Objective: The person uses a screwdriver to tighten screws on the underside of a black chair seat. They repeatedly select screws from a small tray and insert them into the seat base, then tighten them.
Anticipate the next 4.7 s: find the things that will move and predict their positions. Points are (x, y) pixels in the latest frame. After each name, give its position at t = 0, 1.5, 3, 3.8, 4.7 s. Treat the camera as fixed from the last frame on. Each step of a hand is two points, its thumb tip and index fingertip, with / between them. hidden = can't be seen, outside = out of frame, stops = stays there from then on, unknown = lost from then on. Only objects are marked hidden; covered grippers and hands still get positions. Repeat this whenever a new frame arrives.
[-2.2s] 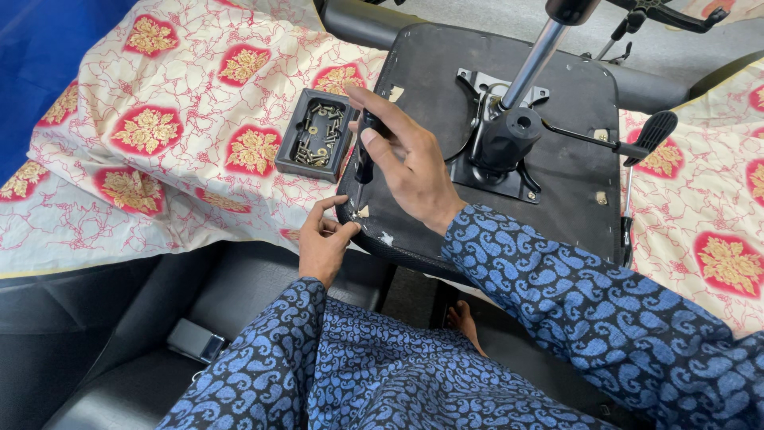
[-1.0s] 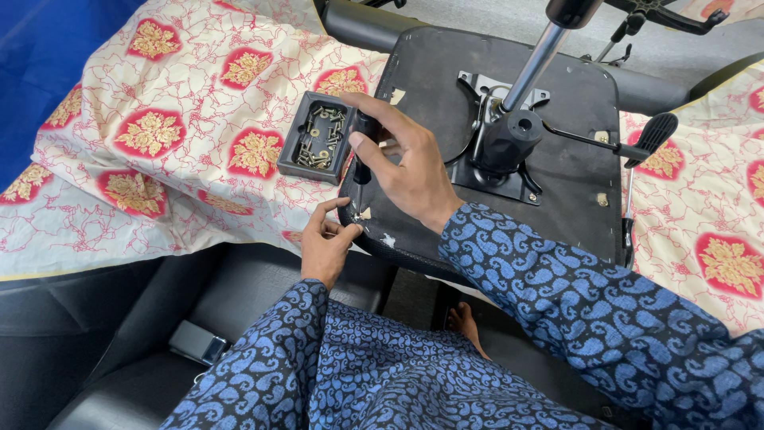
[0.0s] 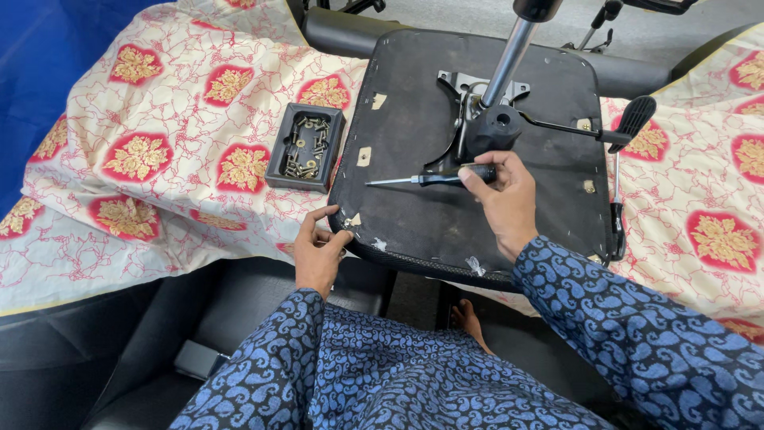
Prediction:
black-handled screwdriver: (433, 178) (430, 199) stops
left hand: (349, 236)/(335, 208) (376, 238)/(365, 217) (310, 169)/(309, 153) (322, 159)/(317, 152) (359, 134)/(354, 142)
right hand: (464, 172)/(476, 160) (432, 161)/(434, 159) (342, 163)/(325, 161) (341, 144)/(335, 134) (361, 141)/(358, 129)

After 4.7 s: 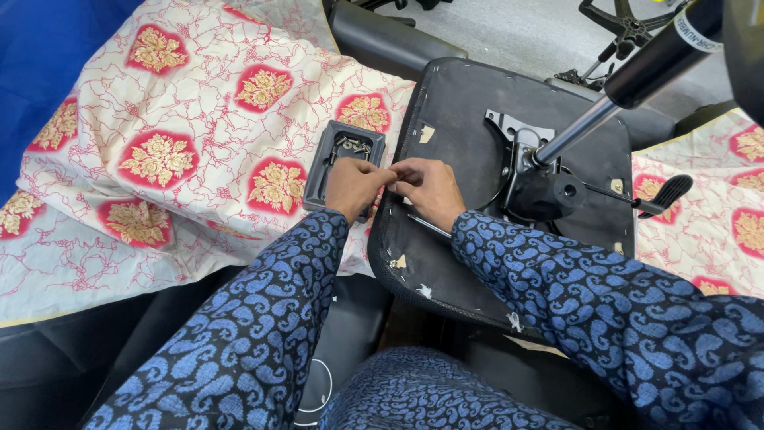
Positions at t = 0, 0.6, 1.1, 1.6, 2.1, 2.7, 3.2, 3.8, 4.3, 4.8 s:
black-handled screwdriver: (441, 232) (441, 232) (441, 232) (441, 232) (441, 232) (468, 216) (496, 161) (479, 170) (453, 150) (453, 153)
small brass screw: (390, 178) (422, 193) (421, 195) (420, 195) (420, 194) (419, 195) (418, 192) (418, 192) (417, 195) (422, 199)
left hand: (392, 175)/(381, 180) (406, 206)/(398, 190) (423, 201)/(414, 196) (423, 198)/(413, 196) stops
right hand: (395, 185)/(391, 171) (425, 193)/(423, 181) (427, 189)/(424, 179) (426, 193)/(425, 184) (444, 231)/(457, 207) (493, 239)/(485, 226) (533, 161)/(563, 140) (486, 162)/(519, 124) (464, 138)/(497, 103) (463, 143)/(496, 106)

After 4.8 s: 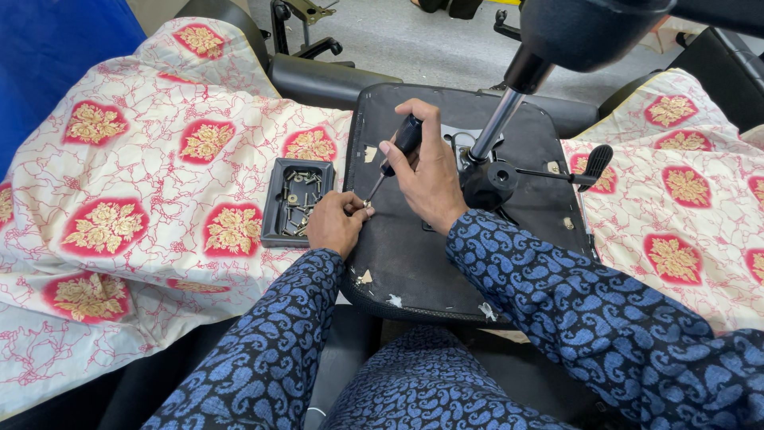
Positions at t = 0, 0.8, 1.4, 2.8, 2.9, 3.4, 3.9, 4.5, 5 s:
right hand: (386, 145)/(403, 109) (385, 134)/(385, 89) (374, 140)/(373, 106) (398, 125)/(390, 81) (395, 124)/(392, 84) (395, 121)/(387, 80) (392, 129)/(387, 89) (402, 119)/(396, 80) (396, 121)/(393, 75)

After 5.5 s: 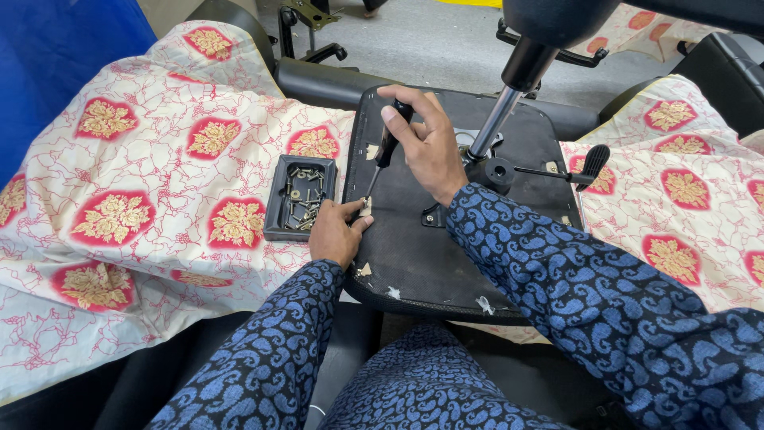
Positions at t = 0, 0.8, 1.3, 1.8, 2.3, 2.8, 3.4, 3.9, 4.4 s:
right hand: (386, 112)/(380, 90) (400, 114)/(395, 78) (403, 110)/(393, 76) (392, 120)/(394, 82) (379, 117)/(380, 86) (387, 108)/(381, 80) (386, 115)/(381, 87) (382, 113)/(381, 87) (377, 117)/(379, 91)

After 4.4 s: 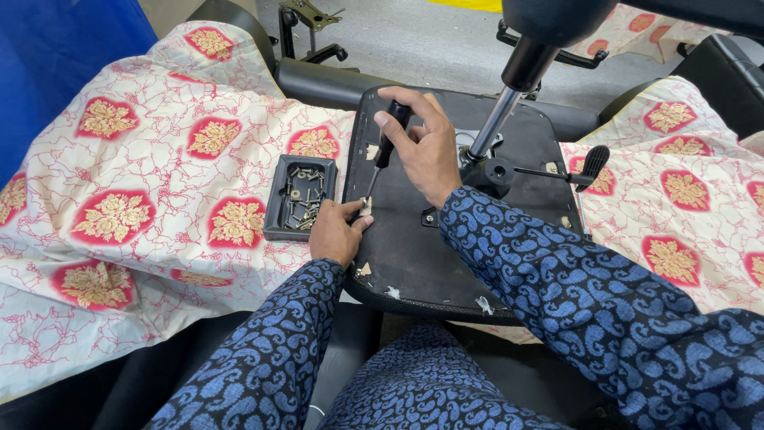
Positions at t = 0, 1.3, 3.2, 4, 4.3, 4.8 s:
right hand: (378, 116)/(379, 89) (389, 115)/(384, 93) (389, 117)/(384, 86) (379, 118)/(378, 90) (393, 111)/(385, 81) (389, 115)/(382, 89)

